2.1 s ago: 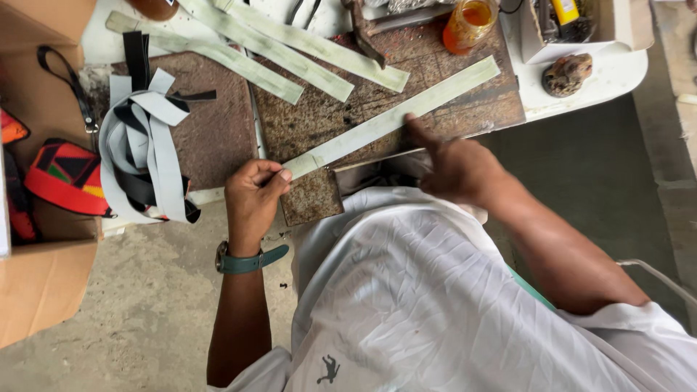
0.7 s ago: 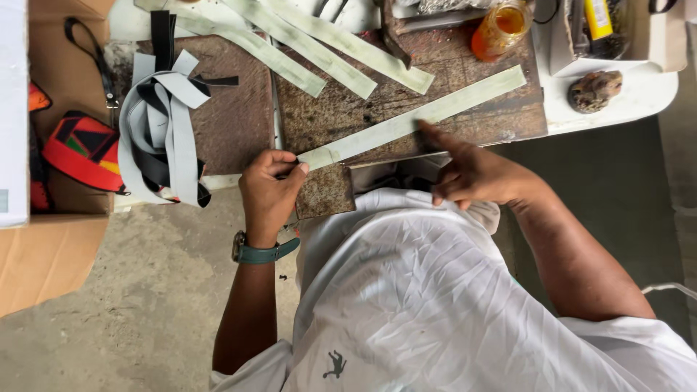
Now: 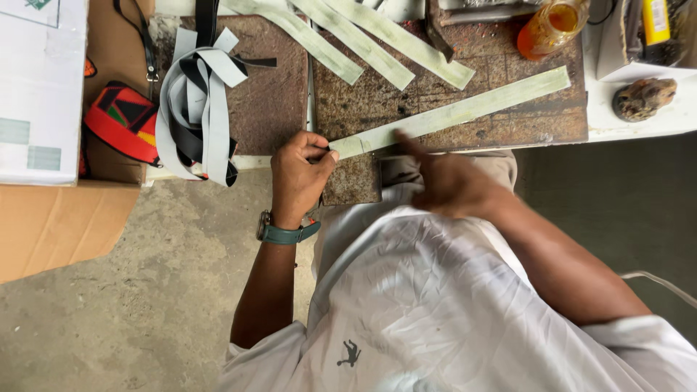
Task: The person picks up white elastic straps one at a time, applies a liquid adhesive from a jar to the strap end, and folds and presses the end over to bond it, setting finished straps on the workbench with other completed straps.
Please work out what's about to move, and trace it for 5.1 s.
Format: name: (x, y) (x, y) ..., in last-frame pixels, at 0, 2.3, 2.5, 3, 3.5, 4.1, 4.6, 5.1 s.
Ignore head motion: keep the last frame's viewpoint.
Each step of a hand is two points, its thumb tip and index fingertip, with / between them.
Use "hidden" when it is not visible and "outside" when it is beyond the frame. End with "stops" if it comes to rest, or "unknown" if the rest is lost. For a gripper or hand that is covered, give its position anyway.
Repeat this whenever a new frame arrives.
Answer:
left hand: (335, 153)/(325, 143) outside (414, 210)/(431, 191) (319, 171)/(317, 160) (299, 153)/(300, 143) (334, 158)/(329, 145) (342, 150)/(335, 133) (332, 147)/(326, 136)
right hand: (410, 200)/(390, 123) (573, 107)/(584, 55) (582, 46)/(591, 15) (497, 123)/(487, 86) (380, 210)/(341, 144) (400, 177)/(378, 127) (469, 171)/(450, 103) (509, 161)/(489, 101)

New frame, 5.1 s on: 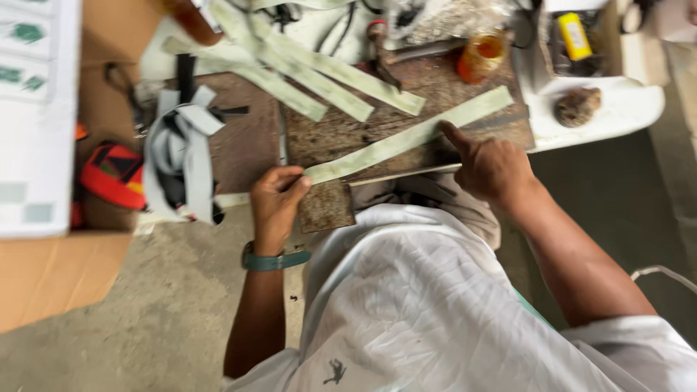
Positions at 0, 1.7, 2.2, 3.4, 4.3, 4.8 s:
white elastic strap: (409, 136) hidden outside stops
white elastic strap: hidden hidden hidden (241, 49) (497, 107) (430, 130)
right hand: (467, 174)/(441, 123) (498, 131)/(507, 97) (484, 122)/(493, 87) (388, 129)/(439, 24) (587, 87)/(624, 61) (548, 69)/(555, 30)

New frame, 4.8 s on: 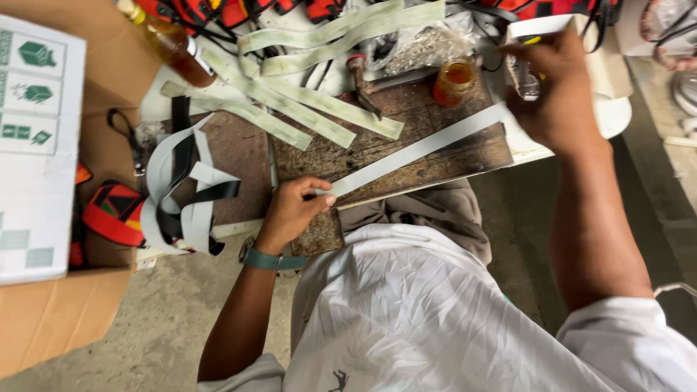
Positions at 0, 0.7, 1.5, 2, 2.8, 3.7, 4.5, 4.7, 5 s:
white elastic strap: (414, 151) (395, 161) stops
left hand: (333, 198)/(330, 188) (307, 200)/(310, 193) (300, 206)/(297, 200) (305, 205)/(301, 199) (301, 206)/(297, 201) (303, 204)/(292, 200) (310, 212)/(297, 200) stops
right hand: (515, 90)/(516, 55) (516, 97)/(477, 85) (466, 189)/(460, 123) (434, 161)/(420, 130) (505, 138)/(483, 96) (364, 245)/(332, 185) (370, 221)/(341, 176) (393, 209)/(361, 167) (427, 202)/(395, 155)

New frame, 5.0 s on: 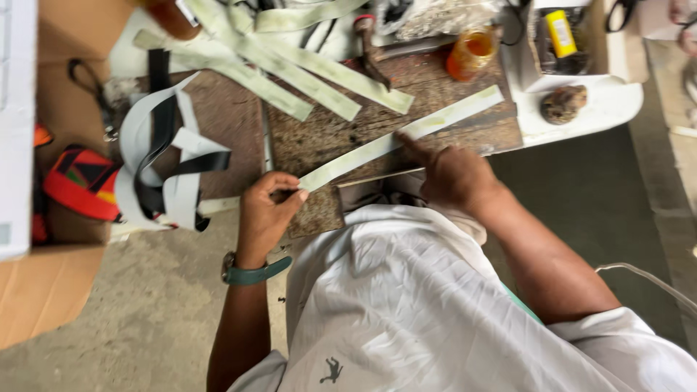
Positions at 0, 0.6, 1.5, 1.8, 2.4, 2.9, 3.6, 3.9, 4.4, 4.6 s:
left hand: (305, 191)/(297, 181) (298, 190)/(295, 183) (297, 189)/(295, 182) (296, 189)/(294, 181) (296, 188)/(293, 181) (296, 189)/(293, 182) (293, 183)/(294, 177) (297, 185)/(295, 179) stops
right hand: (431, 184)/(400, 132) (520, 99)/(506, 61) (536, 161)/(526, 77) (485, 176)/(476, 109) (418, 209)/(401, 132) (498, 155)/(500, 92) (488, 74)/(489, 50) (481, 75)/(482, 52) (425, 205)/(426, 130) (385, 228)/(373, 150)

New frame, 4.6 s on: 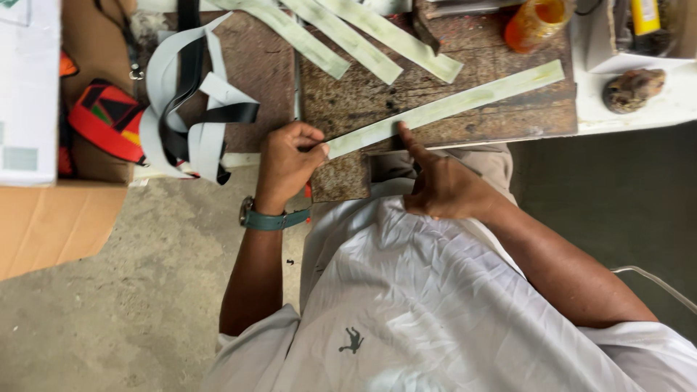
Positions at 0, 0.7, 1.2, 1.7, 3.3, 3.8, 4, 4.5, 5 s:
white elastic strap: (443, 107) (445, 108) (447, 106) (452, 105) (460, 96) (491, 27) outside outside outside
left hand: (327, 146)/(322, 138) (318, 133)/(318, 126) (326, 148)/(319, 131) (328, 154)/(321, 146) (320, 124)/(311, 106) unknown
right hand: (411, 203)/(408, 118) (369, 215)/(339, 141) (440, 158)/(413, 116) (511, 156)/(495, 86) (494, 160)/(490, 107) (559, 316)/(580, 291) (551, 205)/(573, 164) (529, 152)/(530, 91) (496, 156)/(484, 92)

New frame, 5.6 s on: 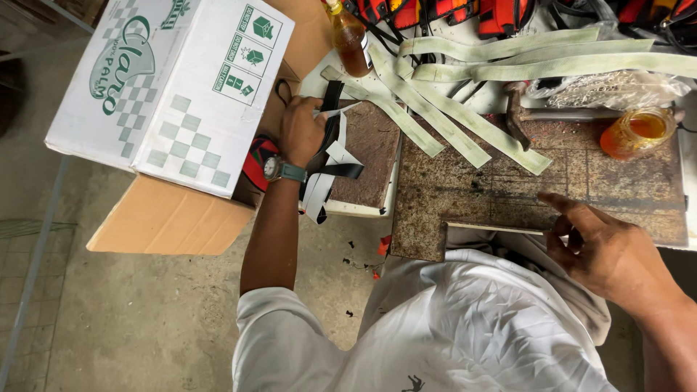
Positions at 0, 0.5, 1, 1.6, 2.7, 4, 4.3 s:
white strap with black backing: (335, 112) (426, 72) (503, 123) (593, 183) (589, 205) (588, 229) (573, 232)
small red scrap: hidden hidden hidden (447, 198) (521, 173) (347, 293) (334, 290)
left hand: (331, 107)/(326, 92) (439, 73)/(439, 67) outside (445, 206)/(456, 197) (511, 201)/(512, 183) (343, 280)/(348, 276) (348, 286)/(336, 277)
right hand: (548, 234)/(547, 192) (545, 188)/(603, 131) outside outside (525, 222)/(580, 149) (615, 225)/(659, 145) (598, 230)/(638, 151)

